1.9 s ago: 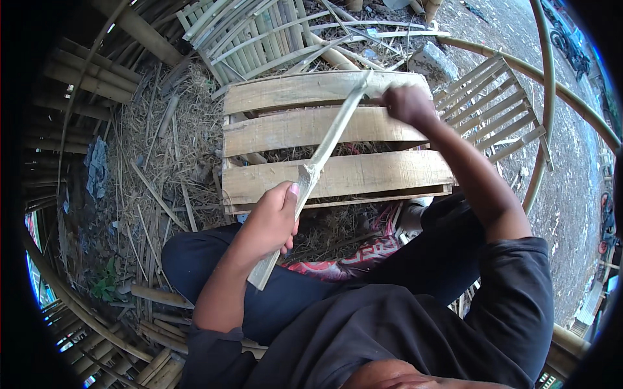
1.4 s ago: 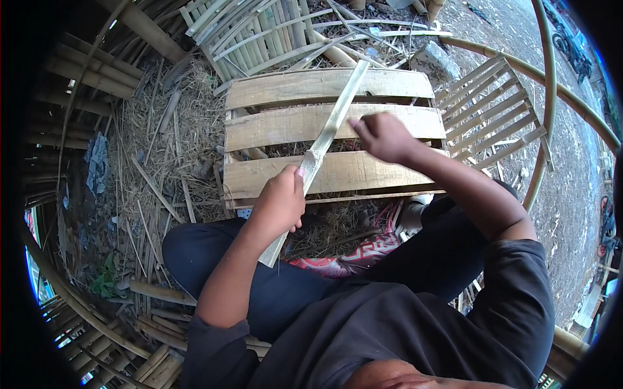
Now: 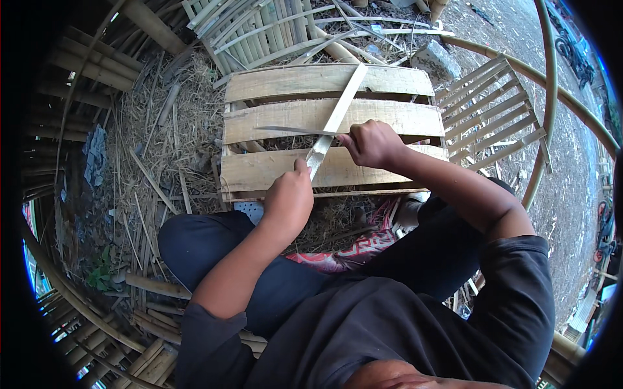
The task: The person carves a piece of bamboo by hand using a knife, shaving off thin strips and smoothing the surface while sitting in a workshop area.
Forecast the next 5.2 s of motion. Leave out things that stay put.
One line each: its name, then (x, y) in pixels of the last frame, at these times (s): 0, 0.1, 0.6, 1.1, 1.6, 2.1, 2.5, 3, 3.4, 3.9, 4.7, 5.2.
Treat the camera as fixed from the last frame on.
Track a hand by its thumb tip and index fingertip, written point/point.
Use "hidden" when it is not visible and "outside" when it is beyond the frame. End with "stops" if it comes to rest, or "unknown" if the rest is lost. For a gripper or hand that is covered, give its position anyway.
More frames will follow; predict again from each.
flat pale bamboo strip: (315, 159) (315, 160) (311, 155) (310, 146) (350, 92) (391, 41) (305, 117) (335, 156) (274, 133) (252, 142) (299, 176) (299, 180)
long knife with black handle: (319, 133) (319, 133) (343, 110) (374, 63) (357, 44) (403, 51) (332, 126) (360, 139) (382, 97) (385, 90) (333, 113) (335, 122)
left hand: (307, 172)/(298, 174) (306, 174)/(298, 176) (302, 165)/(295, 169) (298, 153)/(296, 164) (344, 135)/(331, 108) (216, 72)/(253, 72) (243, 90)/(272, 108) (333, 170)/(333, 175) (270, 135)/(290, 140) (247, 136)/(263, 140) (297, 170)/(309, 188) (294, 177)/(306, 195)
right hand: (341, 137)/(363, 146) (341, 138)/(362, 142) (367, 110)/(382, 111) (392, 73)/(394, 103) (342, 75)/(350, 85) (378, 51)/(385, 39) (373, 96)/(351, 74) (366, 120)/(335, 114) (399, 101)/(402, 97) (402, 99)/(412, 103) (358, 121)/(375, 134) (363, 121)/(379, 127)

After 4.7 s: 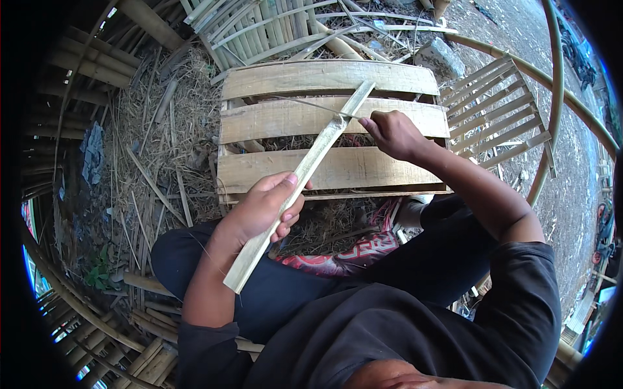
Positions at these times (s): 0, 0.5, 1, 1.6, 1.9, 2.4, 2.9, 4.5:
flat pale bamboo strip: (300, 179) (300, 184) (294, 163) (308, 164) (307, 165) (308, 165) (306, 169) (313, 167)
long knife with black handle: (336, 112) (338, 121) (378, 50) (382, 76) (371, 82) (371, 82) (381, 81) (377, 77)
left hand: (297, 173)/(310, 192) (295, 181)/(306, 199) (283, 176)/(298, 182) (309, 174)/(312, 154) (307, 175)/(312, 155) (306, 173)/(310, 156) (304, 180)/(308, 159) (308, 183)/(310, 162)
right hand: (362, 121)/(379, 134) (367, 120)/(384, 127) (392, 64)/(393, 90) (388, 82)/(404, 107) (376, 84)/(395, 110) (379, 85)/(396, 109) (387, 84)/(405, 108) (378, 86)/(392, 109)

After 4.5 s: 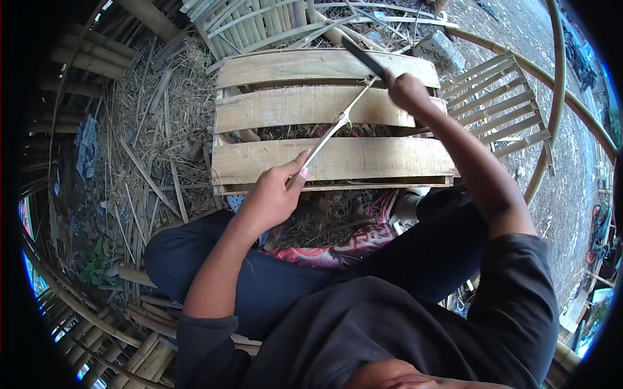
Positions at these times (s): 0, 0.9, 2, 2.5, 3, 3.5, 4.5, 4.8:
flat pale bamboo strip: (310, 159) (314, 156) (315, 156) (319, 154) (319, 149) (270, 131) (317, 160) (316, 161)
long knife with black handle: (376, 68) (347, 88) (341, 88) (343, 89) (356, 88) (394, 65) (382, 73) (352, 95)
left hand: (305, 174)/(307, 153) (309, 171)/(311, 151) (312, 167)/(314, 145) (316, 167)/(315, 147) (314, 164)/(315, 142) (274, 137)/(270, 119) (313, 173)/(316, 154) (311, 172)/(314, 152)
right hand: (377, 77)/(390, 101) (371, 84)/(383, 106) (366, 85)/(378, 111) (351, 92)/(373, 119) (362, 86)/(390, 113) (412, 66)/(433, 92) (389, 79)/(402, 102) (366, 98)/(383, 124)

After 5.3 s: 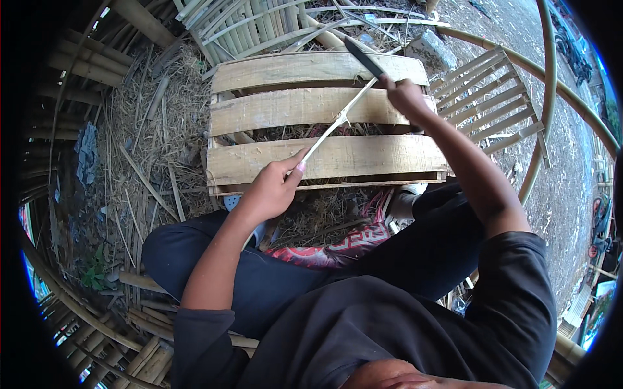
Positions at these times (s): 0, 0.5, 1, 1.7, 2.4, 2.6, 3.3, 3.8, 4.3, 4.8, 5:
flat pale bamboo strip: (306, 158) (306, 159) (305, 162) (307, 162) (300, 164) (301, 164) (300, 168) (308, 165) (295, 164) (299, 154) (308, 158)
long knife with black handle: (375, 70) (365, 73) (361, 81) (376, 75) (351, 84) (350, 91) (352, 84) (380, 43) (385, 37) (387, 36) (376, 57)
left hand: (301, 169)/(306, 153) (301, 169)/(307, 157) (301, 173)/(305, 159) (301, 174)/(306, 157) (301, 174)/(305, 160) (302, 172)/(305, 158) (299, 175)/(301, 158) (303, 174)/(305, 166) (294, 165)/(309, 167) (297, 155)/(315, 155) (314, 156)/(327, 156)
right hand: (373, 79)/(386, 101) (372, 80)/(386, 105) (367, 83)/(386, 105) (377, 79)/(387, 102) (371, 83)/(377, 109) (368, 86)/(374, 115) (349, 69)/(383, 102) (392, 57)/(405, 64) (397, 63)/(407, 59) (376, 54)/(397, 69) (356, 65)/(373, 85)

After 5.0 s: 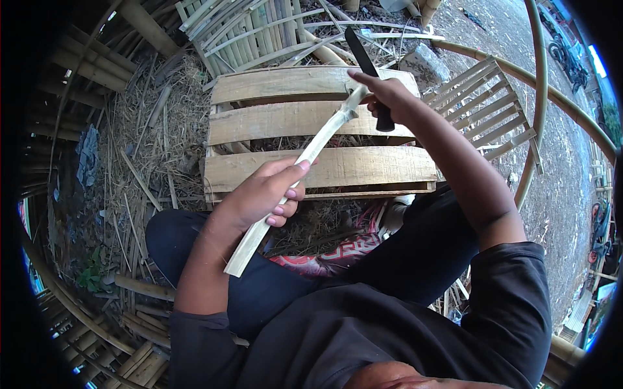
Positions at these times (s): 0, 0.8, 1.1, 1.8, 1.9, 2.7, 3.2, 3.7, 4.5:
flat pale bamboo strip: (301, 167) (351, 74) (426, 34) (344, 81) (322, 86) (286, 129) (288, 149) stops
long knife with black handle: (368, 70) (460, 30) (512, 32) (464, 34) (456, 30) (408, 37) (383, 87) (381, 90) (378, 89)
left hand: (305, 163)/(319, 165) (294, 130)/(279, 84) (280, 104)/(260, 72) (307, 120)/(312, 79) (298, 116)/(310, 73) (279, 135)/(279, 131) (282, 157)/(278, 156) (284, 161)/(282, 157) (284, 163)/(282, 156)
right hand: (349, 78)/(366, 97) (426, 28)/(423, 30) (462, 25)/(456, 20) (415, 48)/(399, 41) (422, 45)/(411, 47) (416, 48)/(415, 69) (384, 89)/(390, 103) (382, 93)/(388, 109) (377, 93)/(384, 110)

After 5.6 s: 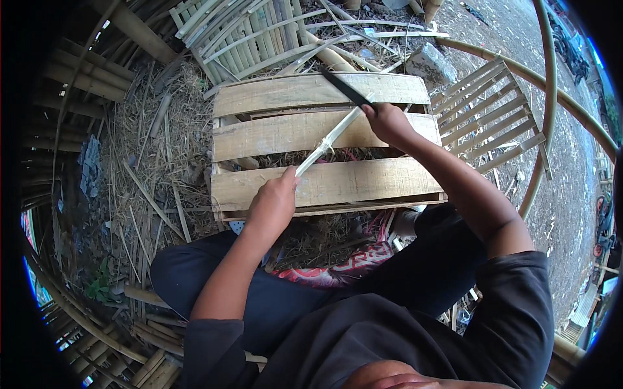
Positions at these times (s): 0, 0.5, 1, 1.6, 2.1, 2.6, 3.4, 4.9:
flat pale bamboo strip: (297, 174) (299, 176) (311, 197) (301, 197) (291, 192) (297, 193) (297, 196) (290, 196)
long knife with black handle: (357, 99) (345, 114) (336, 131) (330, 134) (362, 102) (347, 125) (338, 132) (337, 120)
left hand: (296, 180)/(292, 178) (295, 182)/(290, 179) (312, 200)/(318, 202) (301, 183)/(319, 188) (295, 177)/(308, 188) (301, 179)/(312, 187) (304, 184)/(315, 188) (293, 179)/(308, 184)
right hand: (363, 111)/(373, 125) (356, 117)/(368, 133) (365, 142)/(372, 140) (362, 141)/(371, 143) (391, 115)/(398, 120) (376, 129)/(385, 135) (383, 134)/(387, 137) (356, 125)/(378, 131)

